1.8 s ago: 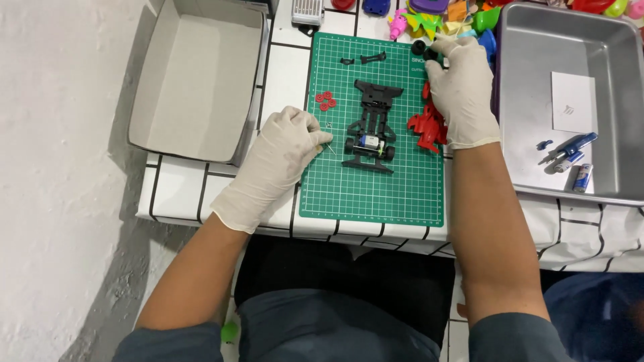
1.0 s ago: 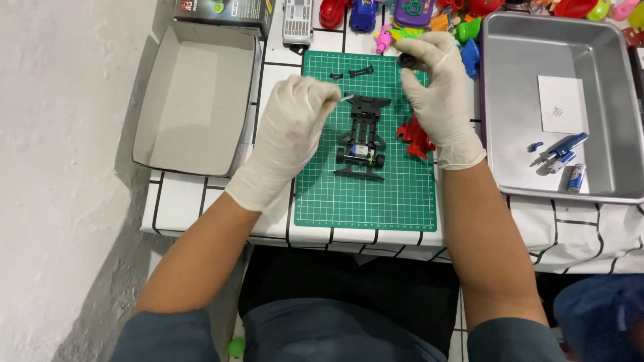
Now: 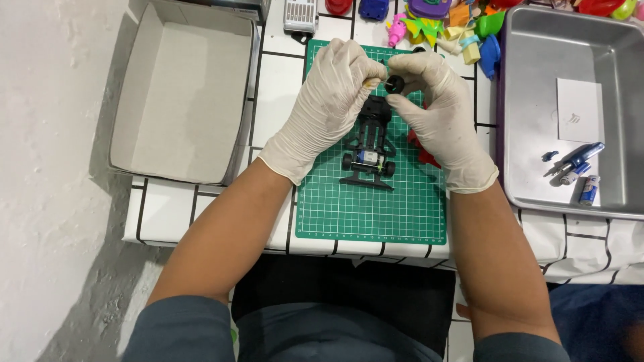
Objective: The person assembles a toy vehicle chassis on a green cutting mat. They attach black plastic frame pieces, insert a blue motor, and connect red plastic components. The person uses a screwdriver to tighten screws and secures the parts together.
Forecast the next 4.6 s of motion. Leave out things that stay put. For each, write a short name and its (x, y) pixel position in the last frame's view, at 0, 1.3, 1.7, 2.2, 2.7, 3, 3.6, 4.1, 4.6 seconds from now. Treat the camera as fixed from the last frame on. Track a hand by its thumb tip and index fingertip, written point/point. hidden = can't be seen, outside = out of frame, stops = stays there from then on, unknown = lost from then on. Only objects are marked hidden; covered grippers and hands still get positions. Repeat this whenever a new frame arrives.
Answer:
black toy car chassis with motor: (371, 141) (371, 141) (371, 141) (371, 141) (371, 141) (371, 141) (371, 140) (362, 117) (361, 115)
thin metal axle rod: (378, 81) (376, 84) (374, 83) (375, 83) (389, 80) (397, 79) (411, 77) (408, 95) (401, 90)
left hand: (372, 73)/(378, 75) (371, 74)/(369, 83) (373, 75)/(369, 84) (373, 75)/(369, 82) (373, 81)/(369, 94) (380, 83)/(373, 90) (371, 127)/(346, 127) (351, 101)/(338, 110) (349, 99)/(338, 105)
right hand: (388, 95)/(392, 62) (389, 95)/(390, 69) (392, 93)/(389, 65) (393, 93)/(389, 66) (385, 98)/(387, 73) (389, 95)/(388, 72) (439, 79)/(426, 73) (432, 89)/(419, 96) (428, 86)/(412, 91)

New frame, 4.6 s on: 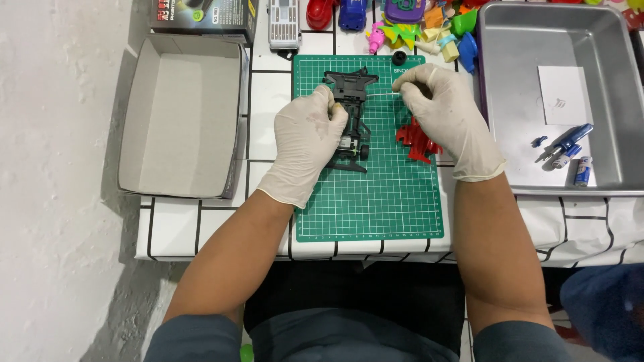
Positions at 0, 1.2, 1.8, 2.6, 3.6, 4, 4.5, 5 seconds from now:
black toy car chassis with motor: (348, 120) (353, 107) (355, 102) (360, 102) (457, 44) (439, 53) (385, 87) (372, 96)
small black wheel: hidden (385, 86) (389, 79) (389, 79) hidden hidden (421, 56) (405, 68)
small black wheel: (399, 58) (399, 58) hidden hidden hidden hidden (342, 62) (343, 69)
left hand: (336, 106)/(327, 113) (345, 96)/(342, 91) (350, 92)/(341, 66) (355, 91)/(345, 66) (391, 54)/(398, 38) (392, 55)/(392, 58) (348, 71)/(348, 42) (355, 81)/(350, 54)
right hand: (408, 87)/(393, 93) (385, 90)/(386, 78) (390, 80)/(396, 66) (392, 77)/(394, 68) (489, 30)/(506, 26) (472, 34)/(489, 30) (407, 63)/(427, 50) (391, 75)/(411, 59)

